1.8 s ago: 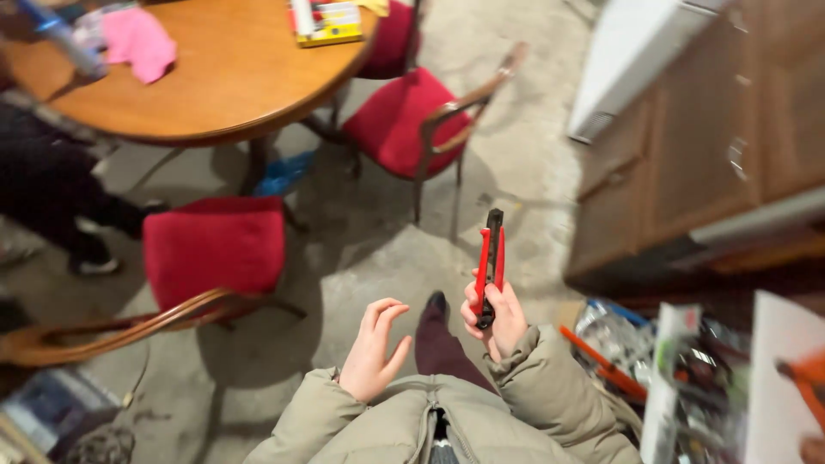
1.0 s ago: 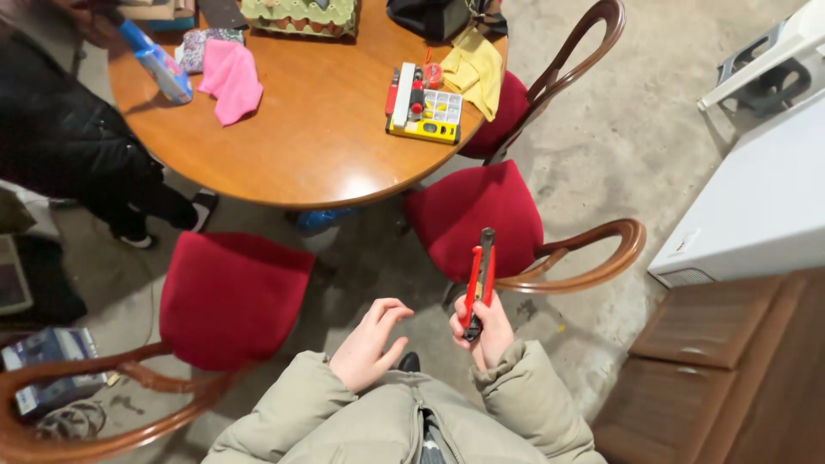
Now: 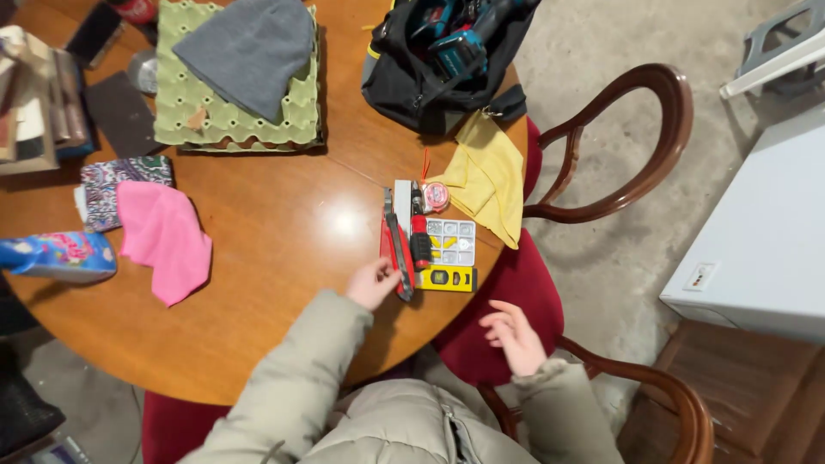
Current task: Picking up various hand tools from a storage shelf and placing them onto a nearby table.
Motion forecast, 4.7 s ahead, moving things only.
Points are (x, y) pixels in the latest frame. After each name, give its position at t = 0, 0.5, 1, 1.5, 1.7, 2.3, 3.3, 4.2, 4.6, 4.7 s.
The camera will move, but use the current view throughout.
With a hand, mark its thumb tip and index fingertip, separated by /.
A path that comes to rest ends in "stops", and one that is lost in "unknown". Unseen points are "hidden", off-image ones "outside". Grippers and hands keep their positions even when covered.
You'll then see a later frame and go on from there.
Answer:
red and black pliers tool: (397, 245) (402, 229) (401, 210) stops
left hand: (400, 273)/(389, 280) (401, 238)/(397, 228) (415, 242)/(419, 234) (547, 392)/(556, 388) outside outside outside outside unknown
right hand: (498, 322)/(491, 306) (511, 319)/(499, 315) (516, 334)/(506, 324) outside/(583, 455) outside outside outside outside outside outside

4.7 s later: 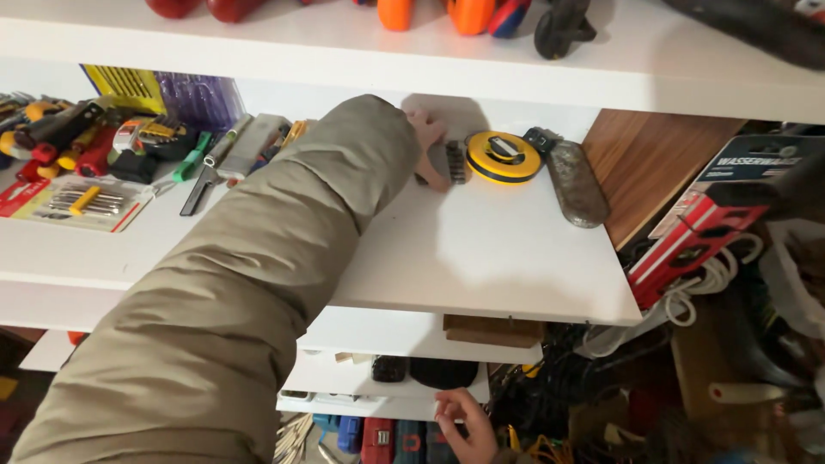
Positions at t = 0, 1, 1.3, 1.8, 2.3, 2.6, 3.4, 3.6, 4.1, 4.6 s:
socket bit set in grey holder: (449, 162) outside outside outside outside outside hidden hidden hidden hidden
left hand: (443, 190)/(438, 139) outside outside outside outside unknown
right hand: (442, 407)/(434, 395) outside outside outside outside outside unknown

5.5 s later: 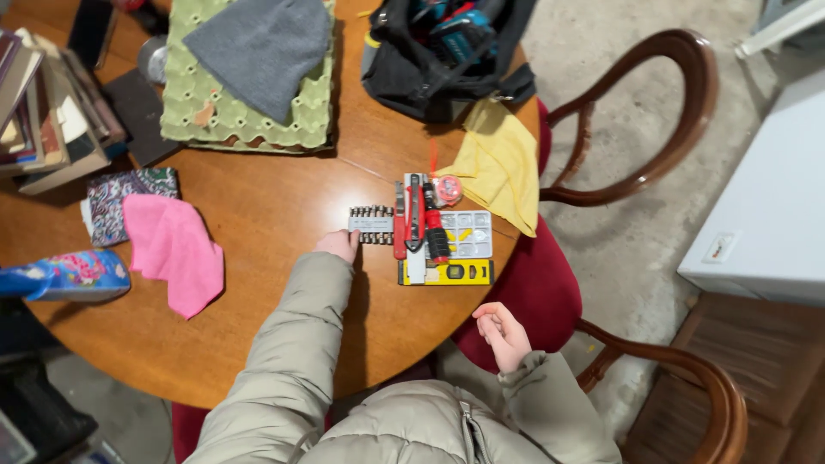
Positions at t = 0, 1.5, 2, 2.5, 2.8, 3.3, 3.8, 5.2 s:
left hand: (359, 230)/(347, 241) outside outside outside unknown
right hand: (485, 319)/(475, 318) outside outside outside outside outside outside outside

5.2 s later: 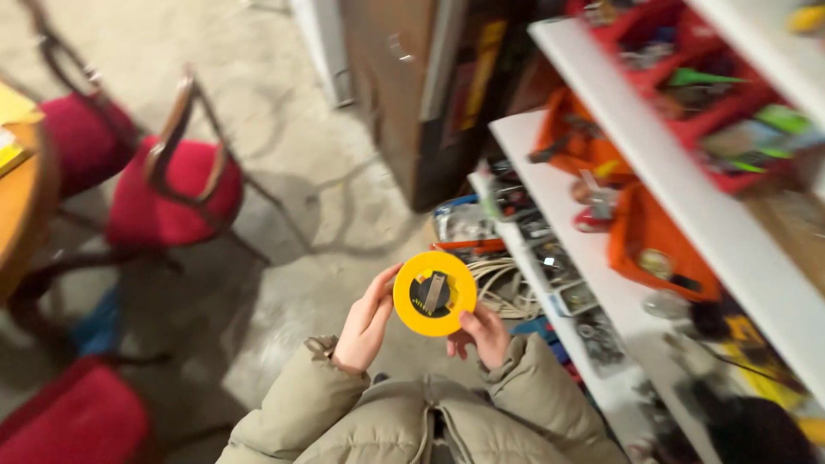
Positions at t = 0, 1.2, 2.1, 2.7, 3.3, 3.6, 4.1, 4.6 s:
round yellow tape measure: (434, 294) (51, 203) (28, 184) outside outside outside stops
left hand: (386, 295)/(400, 260) (71, 221)/(69, 216) (34, 214)/(38, 207) (14, 203)/(2, 203) (10, 206)/outside (12, 216)/outside stops
right hand: (459, 310)/(448, 315) (90, 206)/(71, 200) (63, 181)/(68, 161) (24, 193)/(1, 159) outside (1, 193)/outside (10, 171)/outside (17, 193)/outside

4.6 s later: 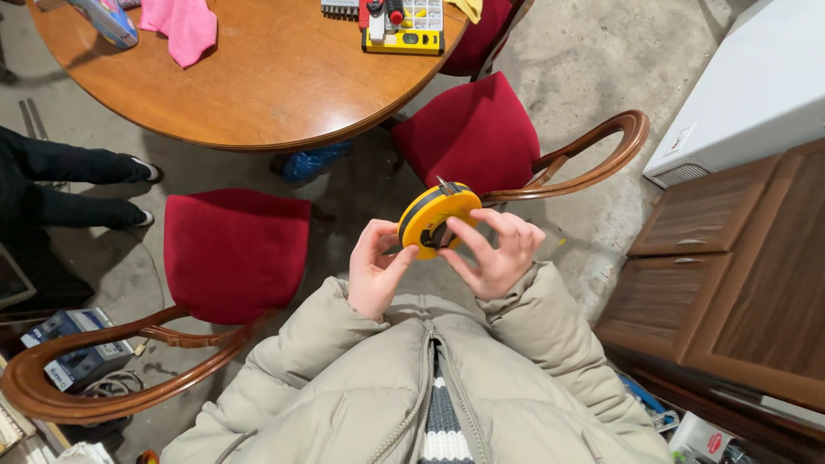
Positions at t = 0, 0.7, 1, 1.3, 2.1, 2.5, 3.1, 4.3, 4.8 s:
round yellow tape measure: (440, 220) (460, 214) (450, 193) (426, 110) (344, 65) (341, 58) (325, 31) stops
left hand: (415, 245)/(406, 232) (440, 245)/(428, 231) (434, 218)/(428, 203) (410, 144)/(407, 129) (328, 69)/(325, 83) (326, 69)/(313, 65) (423, 58)/(433, 48) outside outside
right hand: (444, 248)/(449, 220) (450, 233)/(483, 231) (469, 204)/(460, 193) (449, 140)/(433, 142) (425, 94)/(418, 98) (426, 89)/(419, 93) (504, 122)/(488, 124) outside outside

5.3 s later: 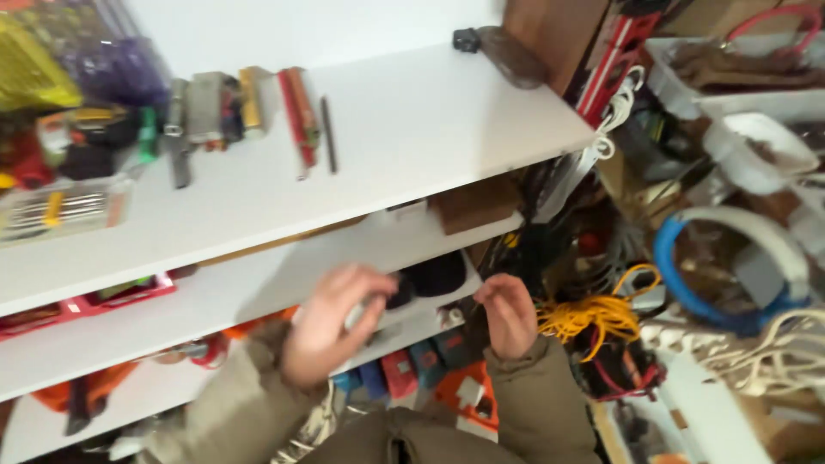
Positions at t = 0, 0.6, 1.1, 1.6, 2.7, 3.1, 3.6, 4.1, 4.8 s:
small black block: (465, 40) (465, 40) (465, 72) (489, 152) outside outside hidden hidden hidden
left hand: (381, 300)/(393, 294) (449, 67)/(462, 36) (472, 73)/(469, 66) (501, 174)/(485, 137) outside unknown
right hand: (500, 299)/(494, 283) (567, 288)/(557, 278) (553, 274)/(533, 270) (474, 272)/(455, 275) outside outside unknown

